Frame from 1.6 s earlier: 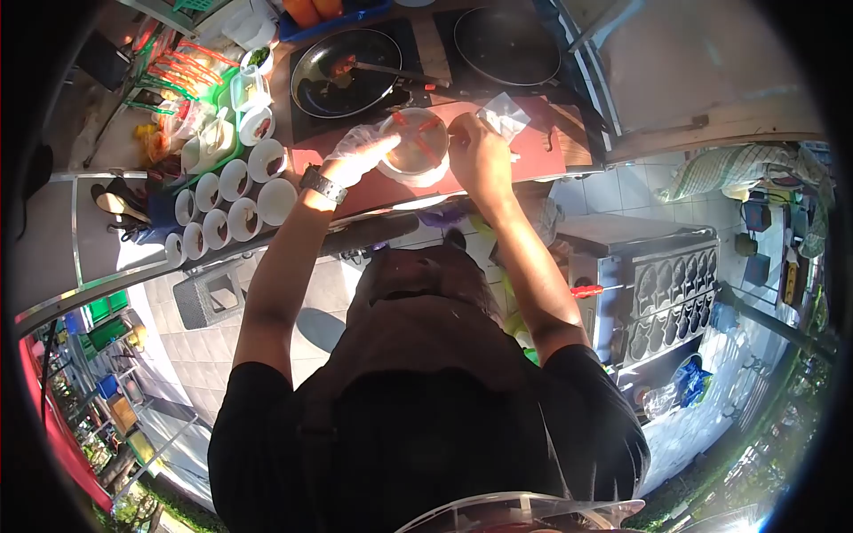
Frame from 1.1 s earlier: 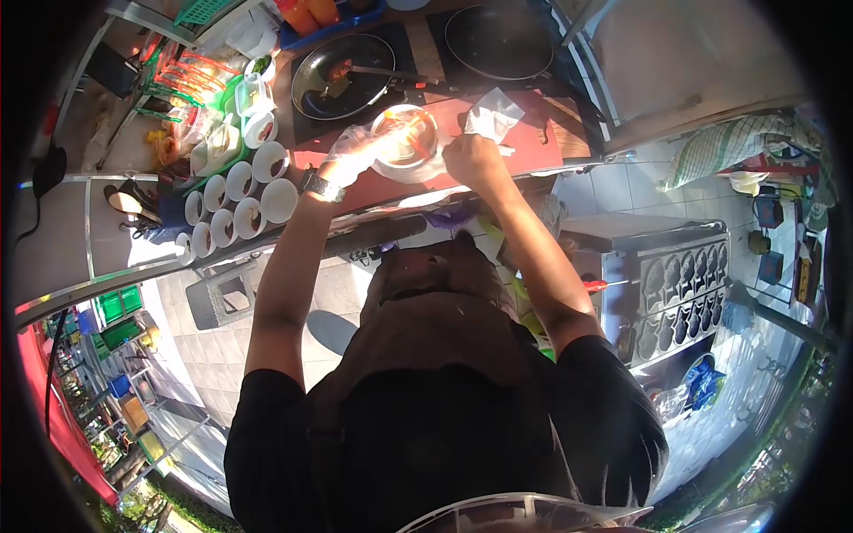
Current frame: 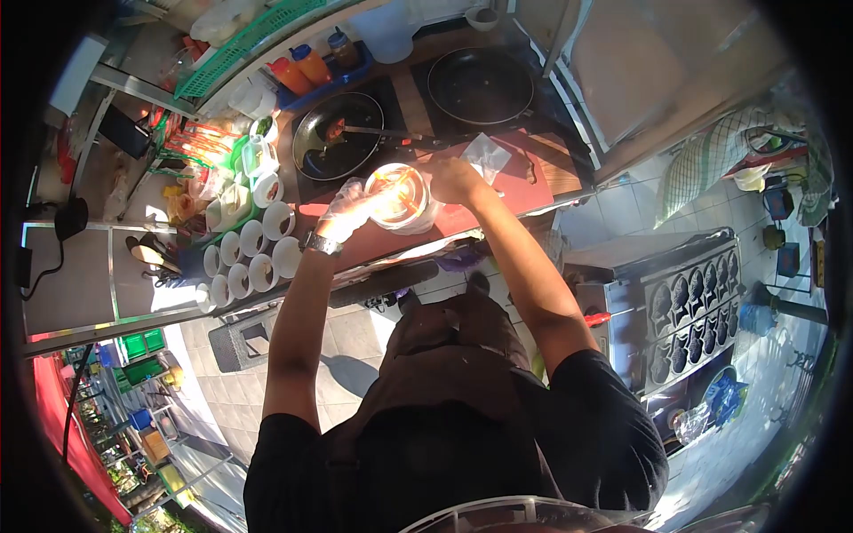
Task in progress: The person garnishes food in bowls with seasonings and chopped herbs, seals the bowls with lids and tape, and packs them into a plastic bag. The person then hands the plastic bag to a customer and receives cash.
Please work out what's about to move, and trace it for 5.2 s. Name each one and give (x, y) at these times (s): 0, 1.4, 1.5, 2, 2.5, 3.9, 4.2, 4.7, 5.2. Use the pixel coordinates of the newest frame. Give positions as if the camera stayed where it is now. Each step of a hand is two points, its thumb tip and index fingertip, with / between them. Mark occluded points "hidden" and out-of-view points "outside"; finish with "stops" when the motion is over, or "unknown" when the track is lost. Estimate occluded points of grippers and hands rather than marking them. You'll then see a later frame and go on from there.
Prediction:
small clear plastic wrapping bag: (407, 220) (407, 220) (407, 220) (407, 220) (407, 220) (412, 200) (408, 203) (391, 188) (398, 194)
left hand: (387, 200)/(379, 197) (399, 198)/(387, 163) (401, 201)/(388, 156) (398, 213)/(393, 171) (352, 222)/(355, 214) (370, 202)/(379, 192) (362, 199)/(372, 192) (360, 184)/(354, 177) (376, 159)/(390, 125)
right hand: (432, 178)/(411, 166) (421, 180)/(414, 153) (427, 179)/(417, 153) (431, 189)/(422, 168) (412, 186)/(385, 170) (429, 166)/(421, 139) (429, 170)/(413, 140) (401, 171)/(403, 156) (382, 182)/(377, 177)

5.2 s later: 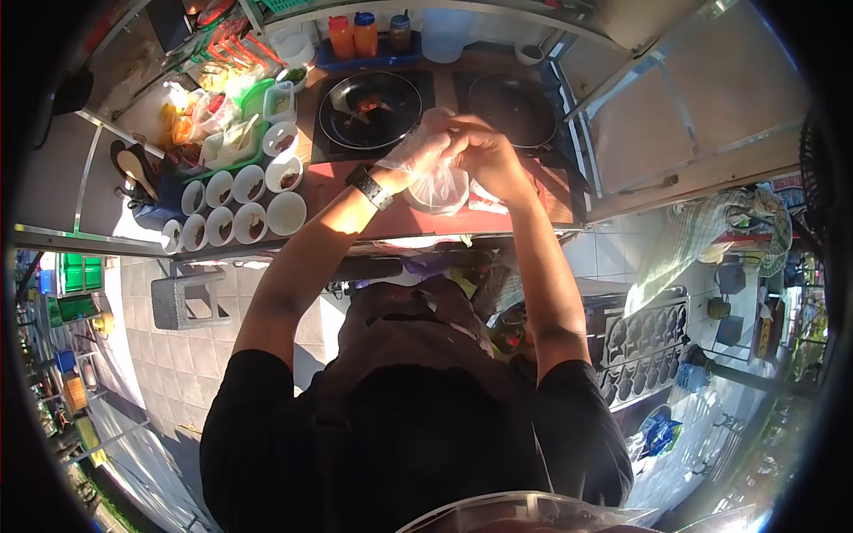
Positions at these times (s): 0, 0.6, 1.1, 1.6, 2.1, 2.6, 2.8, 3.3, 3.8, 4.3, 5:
lidded paper bowl with red tape: (439, 188) (436, 184) (436, 184) (436, 184) (436, 184) (436, 184) (436, 184) (436, 184) (436, 184) (436, 184) (422, 182)
small clear plastic wrapping bag: (439, 180) (437, 180) (435, 181) (433, 179) (435, 181) (434, 178) (436, 178) (449, 173) (426, 179) stops
translucent plastic carrier bag: hidden hidden hidden hidden hidden hidden hidden hidden outside (401, 106) (336, 139)
left hand: (446, 141)/(456, 116) (426, 165)/(434, 158) (410, 171)/(416, 167) (437, 167)/(431, 157) (424, 175)/(427, 142) (430, 179)/(431, 168) (429, 178)/(428, 169) (444, 190)/(438, 162) (369, 76)/(356, 50) (340, 111)/(352, 100) (312, 169)/(294, 125)
right hand: (443, 162)/(443, 156) (436, 157)/(432, 161) (474, 162)/(463, 155) (443, 175)/(437, 165) (437, 170)/(438, 160) (438, 167)/(439, 161) (438, 173)/(439, 167) outside (507, 53)/(439, 40) (442, 133)/(452, 115) (433, 219)/(400, 162)

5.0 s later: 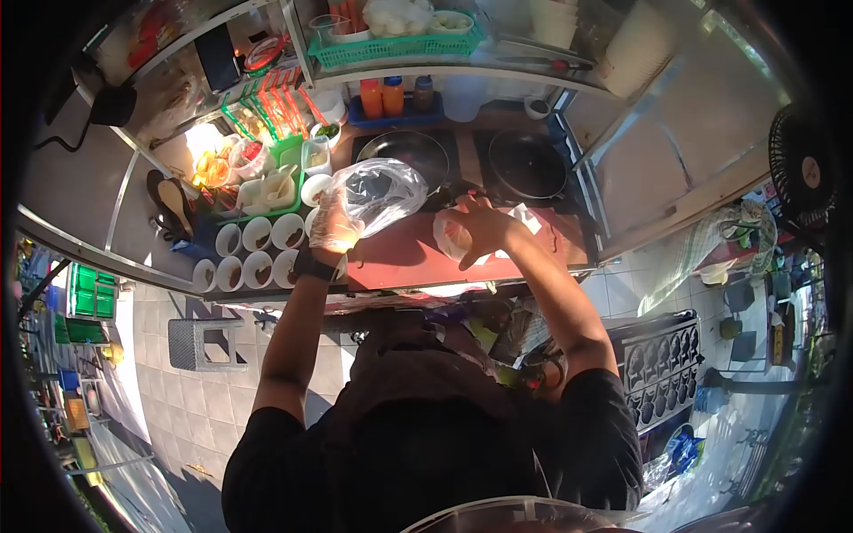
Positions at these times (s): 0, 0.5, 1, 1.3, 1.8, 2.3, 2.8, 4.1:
lidded paper bowl with red tape: (457, 233) (452, 232) (421, 246) (423, 251) (424, 241) (424, 241) (424, 237) (419, 232)
small clear plastic wrapping bag: (457, 233) (452, 232) (421, 247) (423, 251) (423, 240) hidden hidden hidden
translucent plastic carrier bag: (377, 193) (394, 213) (419, 249) (419, 255) (424, 244) (422, 235) (425, 228) (423, 225)
left hand: (355, 220)/(339, 178) (383, 231)/(360, 202) (408, 256)/(407, 224) (409, 263)/(407, 222) (412, 248)/(409, 226) (390, 223)/(397, 207) (409, 201)/(412, 192) (198, 144)/(178, 120)
right hand: (469, 266)/(438, 215) (476, 247)/(439, 208) (430, 259)/(389, 224) (424, 262)/(390, 232) (462, 240)/(462, 213) (447, 202)/(444, 184) (445, 188)/(440, 178) outside

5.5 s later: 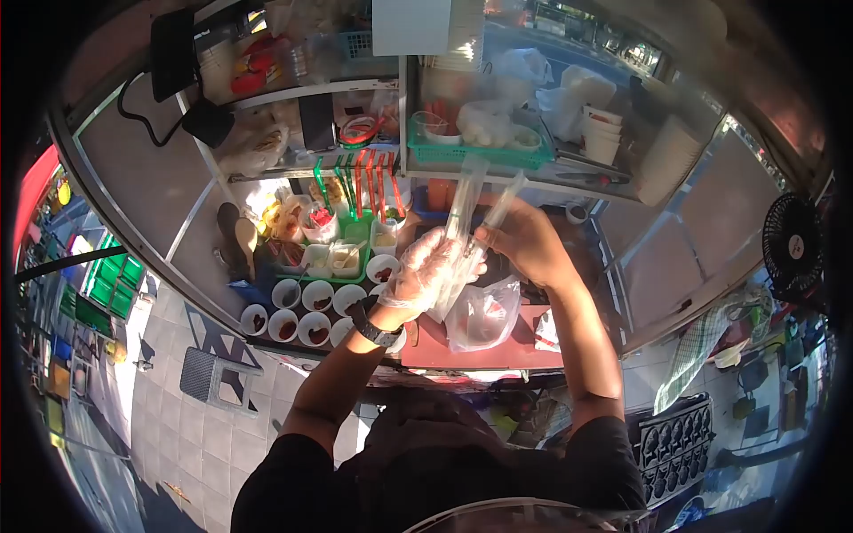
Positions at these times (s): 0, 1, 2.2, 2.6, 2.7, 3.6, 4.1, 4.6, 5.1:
lidded paper bowl with red tape: (482, 320) (482, 320) (489, 322) (480, 325) (477, 326) (181, 434) (144, 384) (147, 287) (212, 198)
translucent plastic carrier bag: (482, 314) (473, 313) (482, 312) (475, 315) (472, 316) (214, 405) (149, 380) (152, 288) (228, 201)
wrapped disposable chopsticks: (467, 237) (469, 286) hidden hidden hidden hidden hidden hidden hidden
left hand: (450, 246)/(470, 241) (452, 287)/(453, 280) (460, 284)/(455, 263) (434, 316)/(431, 301) (429, 321)/(426, 310) (249, 425)/(258, 425) (142, 385)/(150, 370) (149, 280)/(160, 271) (218, 193)/(231, 191)
right hand: (474, 229)/(465, 212) (487, 285)/(479, 260) (493, 284)/(483, 276) (474, 292)/(472, 284) (470, 292)/(468, 286) (147, 387)/(159, 369) (96, 354)/(102, 354) (113, 259)/(122, 258) (187, 165)/(196, 162)

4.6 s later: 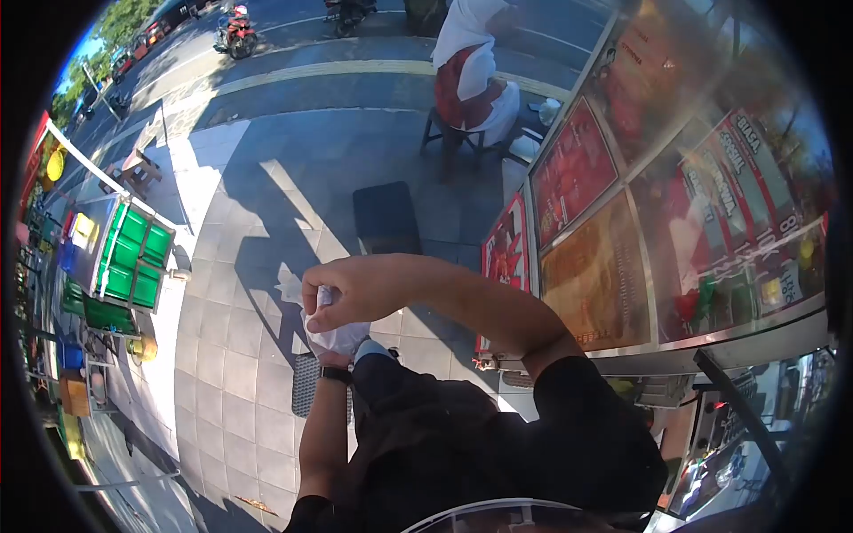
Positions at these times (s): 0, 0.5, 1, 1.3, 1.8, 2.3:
lidded paper bowl with red tape: (335, 333) (423, 144) (471, 76) (481, 84) (492, 87) (499, 96)
translucent plastic carrier bag: (333, 326) (429, 138) (481, 73) (488, 83) (498, 84) (506, 91)
left hand: (311, 308)/(334, 287) (412, 146)/(442, 148) (459, 91)/(487, 95) (471, 98)/(494, 101) (470, 102)/(498, 108) (483, 122)/(502, 129)
right hand: (317, 334)/(322, 313) (430, 96)/(439, 95) (487, 24)/(487, 26) (497, 40)/(495, 41) (509, 43)/(506, 44) (517, 47)/(516, 48)

